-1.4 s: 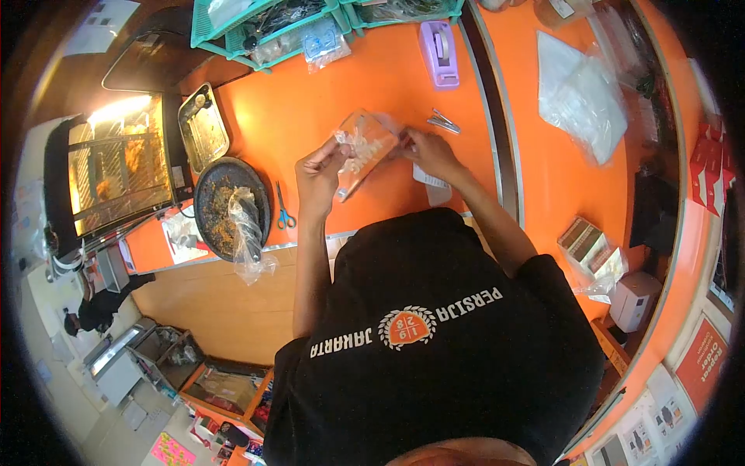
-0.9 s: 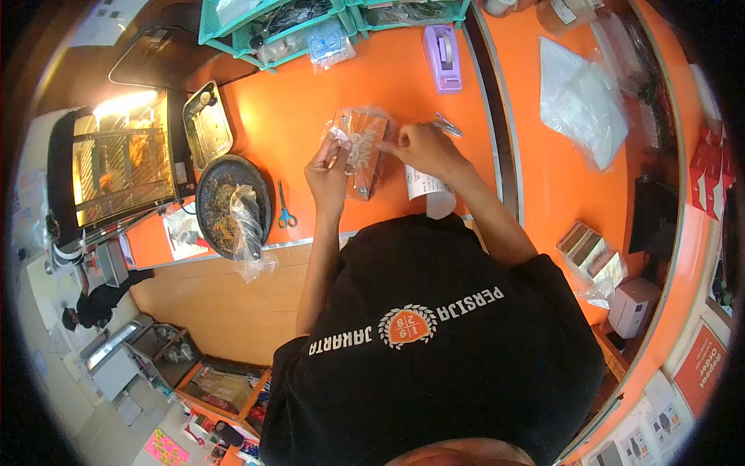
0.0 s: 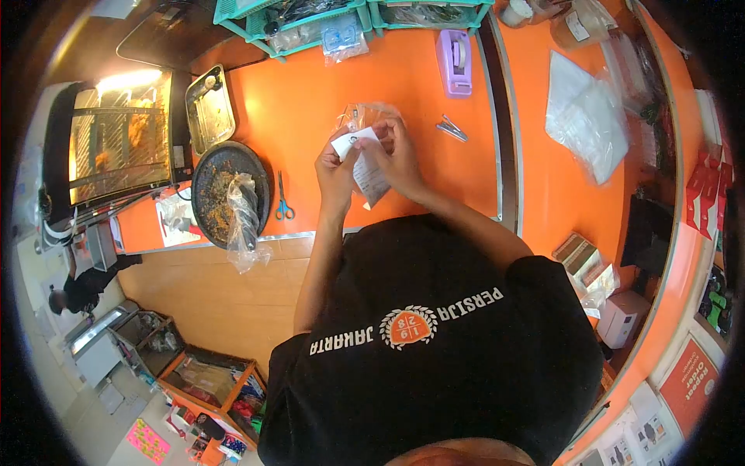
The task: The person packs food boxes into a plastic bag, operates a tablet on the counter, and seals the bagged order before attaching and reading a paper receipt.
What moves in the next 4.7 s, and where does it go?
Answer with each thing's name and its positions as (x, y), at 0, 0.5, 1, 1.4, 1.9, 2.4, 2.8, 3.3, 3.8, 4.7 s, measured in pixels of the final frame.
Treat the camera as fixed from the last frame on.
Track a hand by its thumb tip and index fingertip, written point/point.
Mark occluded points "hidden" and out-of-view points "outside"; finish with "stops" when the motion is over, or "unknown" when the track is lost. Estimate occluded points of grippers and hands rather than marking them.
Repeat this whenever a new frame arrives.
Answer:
food box in clear plastic bag: (368, 134) (372, 136) (373, 129) (367, 128) (367, 127) (366, 129) (367, 128) (372, 130) (367, 137) (438, 169)
white paper receipt: (365, 165) (368, 171) (367, 167) (362, 169) (365, 169) (362, 170) (364, 170) (362, 166) (364, 169) (433, 181)
small metal stapler: (452, 128) (446, 123) (405, 132) (381, 138) (375, 140) (377, 138) (370, 143) (442, 123) (453, 121) (453, 121)
left hand: (359, 144)/(353, 129) (356, 141)/(355, 136) (357, 136)/(355, 133) (346, 133)/(348, 132) (348, 133)/(352, 132) (352, 138)/(354, 134) (347, 134)/(351, 131) (350, 139)/(344, 128) (316, 161)/(335, 153) (376, 167)/(403, 158)
right hand: (370, 135)/(379, 127) (431, 122)/(446, 104) (395, 138)/(394, 127) (365, 151)/(371, 131) (359, 151)/(364, 129) (358, 158)/(355, 132) (359, 155)/(357, 131) (438, 122)/(446, 109) (409, 118)/(410, 111) (465, 155)/(436, 150)

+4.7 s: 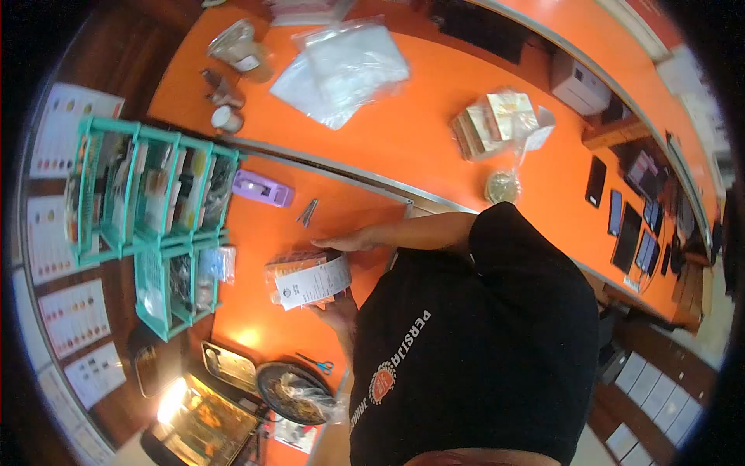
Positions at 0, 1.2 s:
food box in clear plastic bag: (305, 275) (346, 262)
white paper receipt: (313, 283) (339, 267)
left hand: (301, 305)/(311, 276) (503, 225)/(483, 203)
right hand: (309, 242)/(306, 255) (522, 146)/(515, 131)

